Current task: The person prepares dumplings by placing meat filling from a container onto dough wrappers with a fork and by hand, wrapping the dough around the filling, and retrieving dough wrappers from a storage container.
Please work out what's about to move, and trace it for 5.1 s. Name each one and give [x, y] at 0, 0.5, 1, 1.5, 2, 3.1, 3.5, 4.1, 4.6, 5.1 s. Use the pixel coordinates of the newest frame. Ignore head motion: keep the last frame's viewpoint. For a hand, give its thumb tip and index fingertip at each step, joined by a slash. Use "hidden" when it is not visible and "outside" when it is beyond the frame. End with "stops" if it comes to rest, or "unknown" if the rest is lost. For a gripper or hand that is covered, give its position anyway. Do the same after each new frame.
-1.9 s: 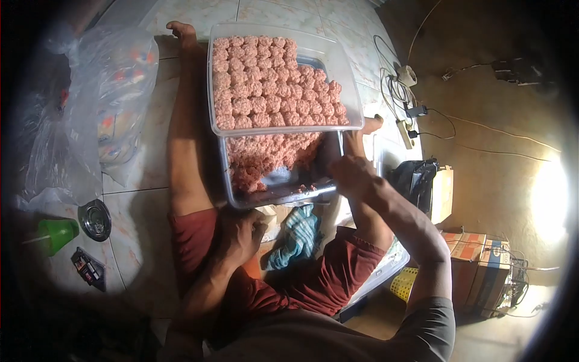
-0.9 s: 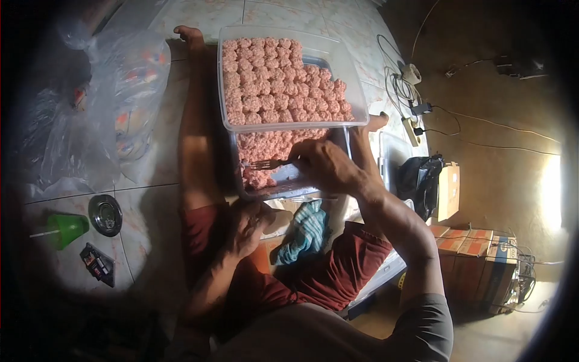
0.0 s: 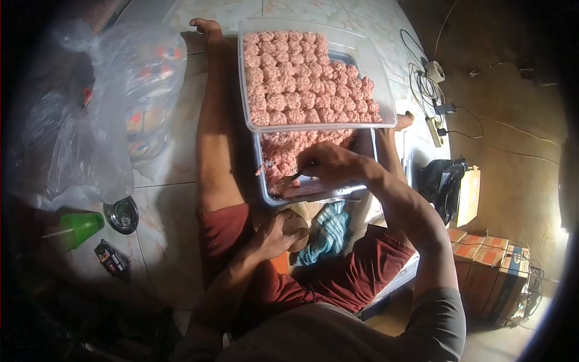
metal fork: [291, 178] [307, 175] [307, 184] [337, 209] [291, 207] [286, 154] [326, 229] [316, 249] [310, 239] [294, 246]
round dumpling wrapper: [295, 232] [296, 235] [301, 246] [321, 205] [252, 242] [288, 242] [288, 235] [288, 244] [268, 231] [276, 233]
left hand: [304, 232]/[294, 213] [302, 236]/[294, 217] [311, 242]/[309, 240] [261, 198]/[321, 182] [220, 225]/[257, 220] [276, 225]/[292, 224] [249, 213]/[303, 204] [257, 215]/[307, 228] [232, 212]/[282, 202] [242, 209]/[286, 210]
right hand: [308, 171]/[306, 171] [325, 168]/[321, 167] [322, 186]/[314, 181] [342, 222]/[342, 210] [319, 221]/[313, 212] [302, 159]/[300, 160] [343, 244]/[339, 238] [341, 257]/[327, 247] [327, 260]/[321, 252] [317, 261]/[307, 251]

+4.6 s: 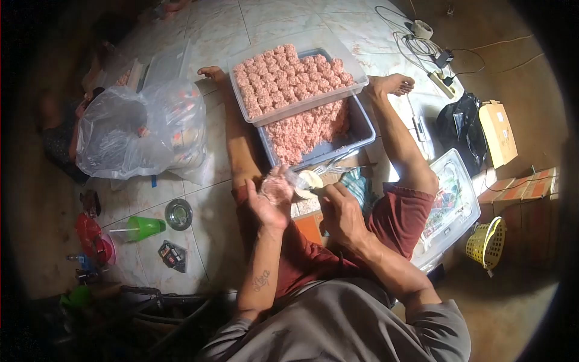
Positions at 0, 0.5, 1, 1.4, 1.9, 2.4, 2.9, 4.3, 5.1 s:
metal fork: [301, 184] [294, 195] [304, 185] [310, 194] [316, 167] [352, 160] [313, 191] hidden [319, 173]
round dumpling wrapper: [276, 190] [282, 190] [288, 203] [277, 182] [266, 175] [279, 182] [296, 185] [285, 183] [270, 190]
left hand: [246, 179]/[281, 165] [252, 175]/[285, 170] [280, 188]/[296, 180] [300, 190]/[292, 180] [243, 180]/[288, 145] [311, 190]/[295, 174] [317, 191]/[306, 173] [308, 188]/[290, 165] [302, 202]/[285, 182]
right hand: [322, 201]/[315, 194] [317, 206]/[307, 199] [296, 202]/[294, 194] [322, 196]/[317, 197] [328, 186]/[326, 178] [359, 175]/[359, 177] [326, 199]/[318, 194] [341, 208]/[340, 201] [326, 182]/[325, 186]

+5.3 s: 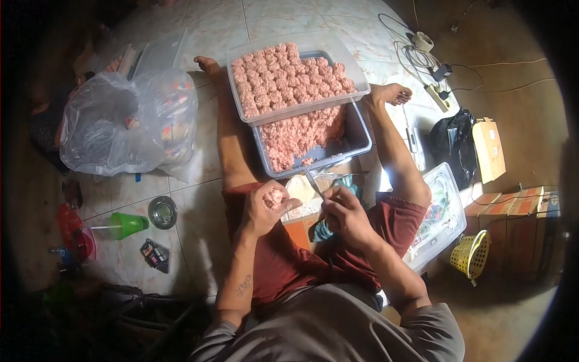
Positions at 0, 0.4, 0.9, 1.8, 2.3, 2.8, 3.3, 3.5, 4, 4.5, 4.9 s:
metal fork: [312, 182] [305, 187] [301, 198] [308, 187] [301, 192] [295, 197] hidden hidden hidden hidden hidden
round dumpling wrapper: [274, 197] [288, 197] [287, 196] [280, 191] [287, 186] [283, 191] [275, 178] [295, 136] [334, 61] stops
teal striped cloth: [342, 192] [342, 192] [342, 192] [342, 192] [342, 192] [342, 192] [342, 192] [342, 192] [342, 192] [342, 192] [335, 203]
left hand: [300, 206]/[286, 195] [303, 205]/[297, 192] [309, 202]/[296, 188] [308, 187]/[295, 185] [306, 188]/[294, 180] [303, 194]/[290, 185] [260, 173]/[272, 154] [255, 179]/[266, 155] [221, 171]/[251, 159] stops
right hand: [326, 201]/[324, 201] [330, 206]/[328, 203] [330, 206]/[327, 203] [329, 203]/[331, 200] [328, 205]/[331, 203] [327, 203]/[326, 202] [278, 177]/[277, 160] [303, 129]/[297, 118] [323, 47]/[326, 48] [337, 43]/[335, 42] [342, 195]/[348, 192]

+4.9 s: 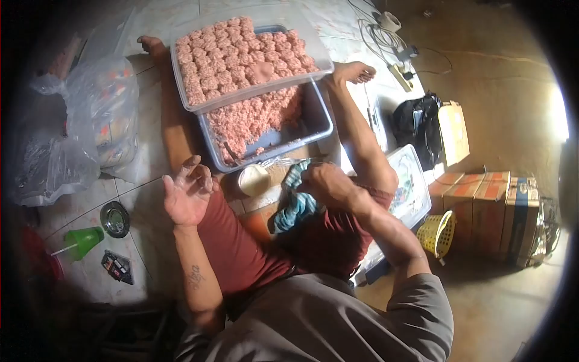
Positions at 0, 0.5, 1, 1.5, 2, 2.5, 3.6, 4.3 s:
teal striped cloth: [296, 197] [292, 181] [308, 80] [287, 91] [291, 117] [292, 128] [294, 184] [295, 183]
left hand: [161, 176]/[198, 156] [208, 173]/[248, 155] [243, 146]/[295, 123] [299, 137]/[292, 110] [309, 131]/[340, 97] [318, 144]/[345, 108] [273, 200]/[263, 199] [256, 185]/[251, 182]
right hand: [302, 186]/[309, 182] [311, 186]/[310, 170] [325, 90]/[332, 73] [320, 100]/[325, 82] [313, 115]/[314, 105] [312, 134]/[316, 121] [308, 180]/[311, 171] [241, 129]/[245, 127]

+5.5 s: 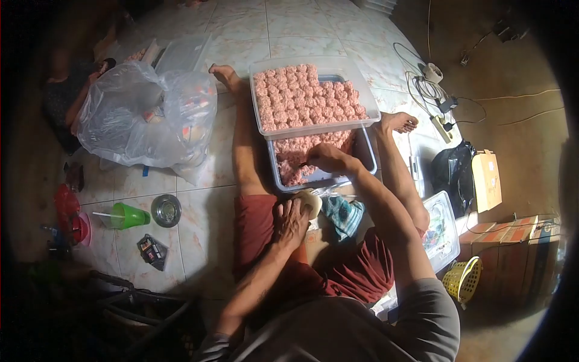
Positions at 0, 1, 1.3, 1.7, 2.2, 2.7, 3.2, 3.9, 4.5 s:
metal fork: [304, 165] [351, 171] [350, 173] [348, 174] [352, 169] [312, 194] [309, 199] [315, 203] hidden
round dumpling wrapper: [309, 203] [309, 203] [309, 203] [310, 201] [296, 199] [294, 188] [287, 193] [293, 209] [282, 213]
left hand: [308, 217]/[305, 207] [307, 218]/[305, 215] [311, 213]/[316, 202] [310, 212]/[311, 204] [282, 173]/[301, 171] [255, 171]/[299, 161] [256, 172]/[296, 172] [275, 184]/[300, 186] [274, 191]/[293, 198]
right hand: [312, 161]/[312, 161] [358, 180]/[355, 182] [358, 180]/[356, 183] [356, 182]/[353, 184] [358, 180]/[357, 175] [332, 210]/[323, 196] [339, 210]/[327, 200] [339, 210]/[331, 202] [306, 166]/[309, 163]

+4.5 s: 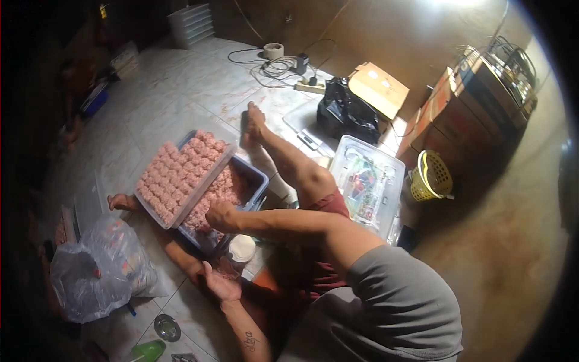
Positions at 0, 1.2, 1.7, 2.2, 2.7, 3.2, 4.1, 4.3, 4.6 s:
clear lidded storage container: [366, 186] [366, 99] [382, 86] stops
plastic pack of dough wrappers: hidden [356, 173] [356, 173] [356, 173] [356, 173] [356, 173] [354, 192] [347, 198] [339, 165]
gray checked cloth: hidden [386, 191] [385, 184] [384, 178] [381, 178] [386, 173] [383, 178] stops
left hand: [203, 262]/[221, 255] [208, 255]/[223, 251] stops
right hand: [215, 223]/[216, 218] [407, 116]/[403, 122] [383, 87]/[382, 96] [351, 170]/[351, 165] [350, 193]/[352, 183] [379, 201]/[381, 187] [353, 193]/[351, 185] [349, 204]/[351, 185] [338, 159]/[336, 156]

